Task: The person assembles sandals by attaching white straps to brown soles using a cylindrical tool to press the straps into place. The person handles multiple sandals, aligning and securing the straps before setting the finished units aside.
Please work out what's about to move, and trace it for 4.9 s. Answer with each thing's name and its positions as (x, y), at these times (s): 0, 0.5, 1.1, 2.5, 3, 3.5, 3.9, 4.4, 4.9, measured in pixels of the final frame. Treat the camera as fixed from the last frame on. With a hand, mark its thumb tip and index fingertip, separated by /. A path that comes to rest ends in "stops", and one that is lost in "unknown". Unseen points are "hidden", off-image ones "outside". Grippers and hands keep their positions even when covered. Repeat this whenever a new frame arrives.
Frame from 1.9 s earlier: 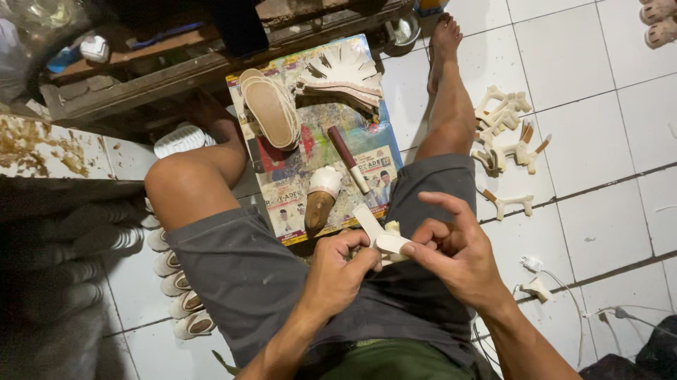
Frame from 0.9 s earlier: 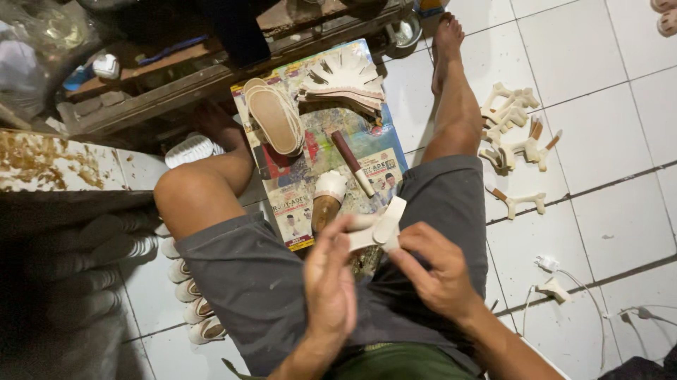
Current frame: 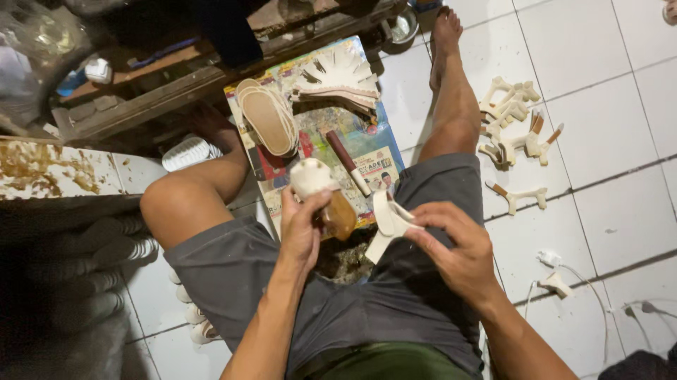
white Y-shaped heel strap: (388, 222) (387, 232) (358, 225) (359, 234) (356, 235) (352, 230) (351, 239) (347, 246) (344, 241)
white sandal on a wooden last: (323, 196) (305, 218) (335, 216) (331, 238) (328, 240) (328, 243) (333, 231) (322, 254) (320, 250)
left hand: (324, 195)/(309, 178) (289, 213)/(294, 200) (322, 219)/(331, 199) (349, 257)/(337, 224) (339, 259)/(330, 222) (335, 253)/(320, 221) (312, 240)/(321, 221) (332, 273)/(321, 238) (327, 268)/(322, 233)
right hand: (410, 234)/(415, 223) (413, 233)/(412, 217) (380, 248)/(384, 221) (366, 272)/(371, 236) (360, 277)/(368, 238) (359, 271)/(363, 233) (368, 252)/(370, 217) (358, 283)/(360, 250) (356, 280)/(356, 244)

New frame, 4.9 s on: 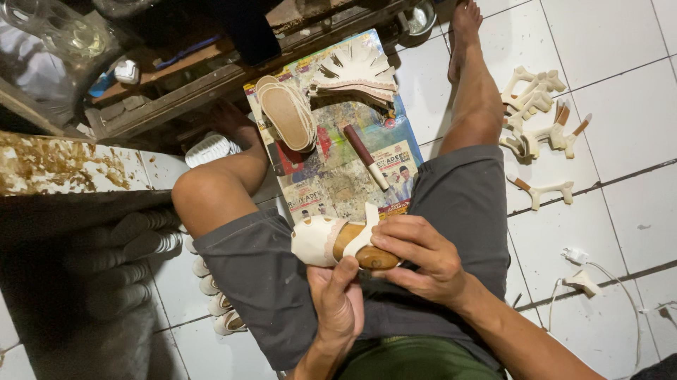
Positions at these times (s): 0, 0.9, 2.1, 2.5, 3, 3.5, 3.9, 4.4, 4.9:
white Y-shaped heel strap: (364, 234) (392, 197) (263, 226) (265, 222) (264, 223) (272, 236) (273, 226) (294, 251) (301, 264)
white sandal on a wooden last: (341, 243) (375, 175) (270, 238) (275, 235) (273, 238) (274, 242) (278, 239) (301, 255) (309, 262)
left hand: (348, 260)/(341, 226) (384, 209)/(365, 195) (272, 239)/(266, 228) (280, 239)/(274, 225) (278, 238)/(275, 227) (289, 254)/(277, 236) (284, 247)/(278, 228) (305, 280)/(283, 254) (306, 288)/(288, 284)
right hand: (376, 273)/(376, 236) (416, 198)/(407, 184) (288, 243)/(263, 214) (278, 229)/(281, 211) (272, 229)/(278, 216) (285, 246)/(281, 229) (288, 234)/(295, 221) (304, 276)/(296, 229) (296, 252)/(289, 241)

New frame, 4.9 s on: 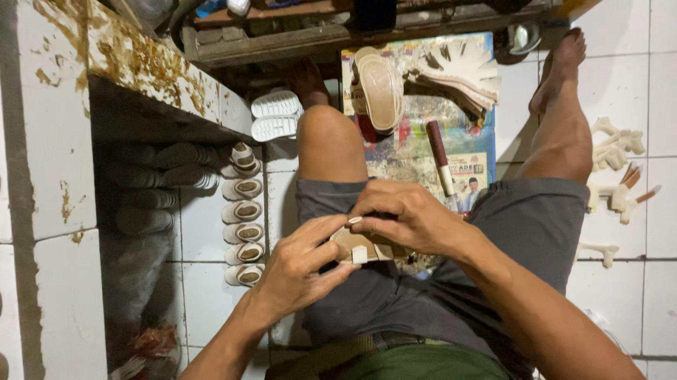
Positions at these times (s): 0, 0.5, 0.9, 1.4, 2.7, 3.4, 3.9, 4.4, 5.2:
white Y-shaped heel strap: (358, 243) (381, 219) (389, 200) (391, 243) (357, 219) (360, 222) (361, 218) (411, 226) (408, 255)
white sandal on a wooden last: (366, 243) (387, 200) (391, 191) (393, 220) (366, 220) (364, 224) (363, 219) (413, 195) (405, 227)
left hand: (354, 268)/(340, 257) (340, 242)/(380, 228) (349, 225)/(396, 214) (359, 233)/(399, 230) (352, 240)/(338, 232) (355, 245)/(345, 233) (359, 245)/(347, 223) (398, 236)/(377, 177) (407, 258)/(388, 203)
right hand: (356, 229)/(352, 216) (376, 168)/(369, 168) (371, 154)/(362, 164) (384, 191)/(405, 173) (365, 206)/(359, 195) (378, 238)/(364, 218) (403, 235)/(384, 218) (424, 239)/(428, 189) (416, 254)/(419, 212)

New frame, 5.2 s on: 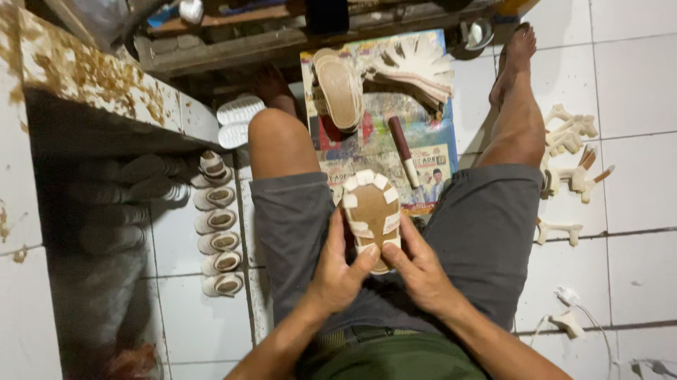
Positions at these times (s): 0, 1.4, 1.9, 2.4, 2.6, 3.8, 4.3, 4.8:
white Y-shaped heel strap: (378, 246) (398, 313) (400, 321) (397, 306) (346, 293) (303, 197) (310, 186) (313, 198)
white sandal on a wooden last: (372, 218) (396, 282) (400, 292) (391, 277) (347, 262) (301, 151) (307, 158) (312, 157)
maroon cylindrical tool: (403, 152) (403, 152) (403, 152) (403, 152) (400, 144) (297, 178) (349, 167) (321, 175)
left hand: (374, 248)/(354, 196) (382, 267)/(398, 264) (398, 272)/(398, 266) (379, 278)/(390, 233) (308, 232)/(364, 220) (284, 124)/(296, 110) (298, 123)/(306, 113) (305, 128)/(306, 115)
right hand: (385, 244)/(387, 204) (415, 260)/(396, 245) (410, 269)/(405, 264) (414, 196)/(394, 181) (392, 171)/(408, 141) (336, 200)/(327, 163) (370, 185)/(359, 161) (357, 190)/(346, 169)

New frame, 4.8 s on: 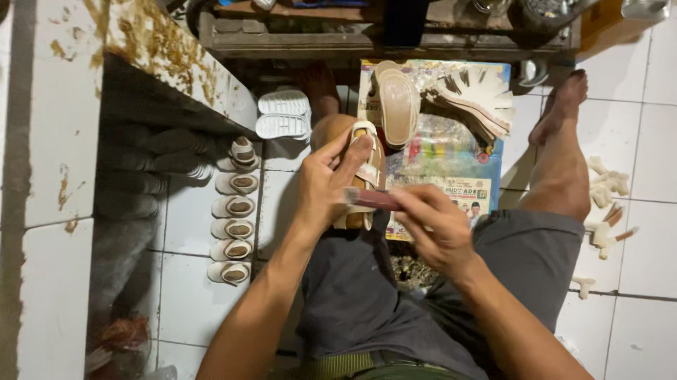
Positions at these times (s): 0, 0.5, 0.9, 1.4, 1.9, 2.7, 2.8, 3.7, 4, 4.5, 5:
white Y-shaped heel strap: (353, 215) (352, 214) (354, 209) (353, 210) (345, 225) (343, 231) (343, 229) hidden hidden hidden hidden
white sandal on a wooden last: (361, 174) (359, 175) (357, 177) (358, 182) (349, 185) (357, 191) (357, 190) (361, 159) (360, 166) (375, 171) (367, 179)
maroon cylindrical tool: (379, 201) (366, 198) (426, 189) (398, 183) (420, 171) (399, 180) (410, 172) (395, 167) (409, 170) (379, 184) (393, 193)
left hand: (364, 145)/(361, 129) (361, 144)/(365, 130) (350, 141)/(361, 134) (356, 142)/(364, 136) (373, 202)/(362, 132) (378, 206)/(380, 166) (379, 205)/(380, 166) (377, 192)/(381, 134) (375, 198)/(383, 143) (388, 212)/(396, 150) (378, 213)/(385, 155)
right hand: (398, 217)/(394, 194) (394, 217)/(391, 193) (431, 210)/(434, 184) (409, 197)/(406, 172) (425, 190)/(427, 159) (411, 192)/(406, 166) (419, 186)/(415, 159) (405, 189)/(406, 161) (412, 184)/(409, 157) (409, 197)/(406, 174) (402, 206)/(402, 183)

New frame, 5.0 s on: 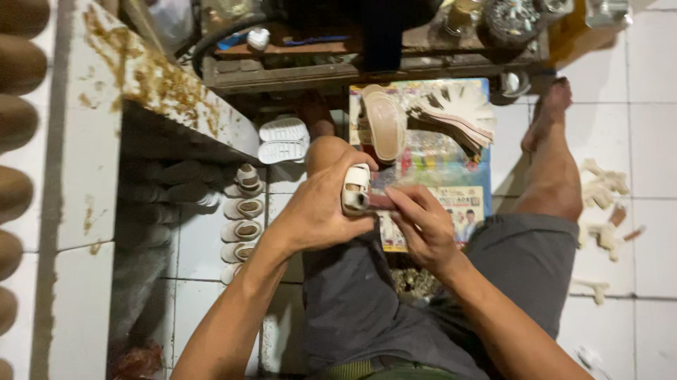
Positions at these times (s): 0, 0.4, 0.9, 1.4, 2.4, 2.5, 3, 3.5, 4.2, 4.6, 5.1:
white Y-shaped heel strap: hidden hidden hidden hidden (408, 190) (387, 174) (344, 176) (348, 180) (350, 179) (324, 169) (329, 168)
white sandal on a wooden last: (357, 190) (354, 187) (353, 194) (361, 197) (434, 222) (401, 209) (355, 208) (360, 214) (361, 215) (328, 199) (337, 198)
maroon cylindrical tool: (383, 202) (363, 194) (389, 191) (401, 193) (425, 149) (421, 146) (370, 233) (391, 241) (387, 246) (435, 213) (386, 217)
left hand: (369, 221)/(371, 166) (371, 220)/(373, 159) (371, 214)/(370, 161) (375, 218)/(376, 164) (457, 217)/(443, 182) (392, 191)/(363, 150) (343, 179)/(358, 184) (350, 181)/(370, 187) (351, 183)/(372, 186) (311, 183)/(305, 156) (333, 171)/(317, 147)
right hand: (394, 214)/(390, 192) (390, 210)/(387, 185) (398, 202)/(394, 177) (406, 204)/(403, 178) (397, 198)/(391, 171) (411, 181)/(414, 150) (395, 247)/(391, 222) (411, 246)/(406, 227) (405, 248)/(400, 230) (438, 229)/(436, 205) (395, 223)/(385, 201)

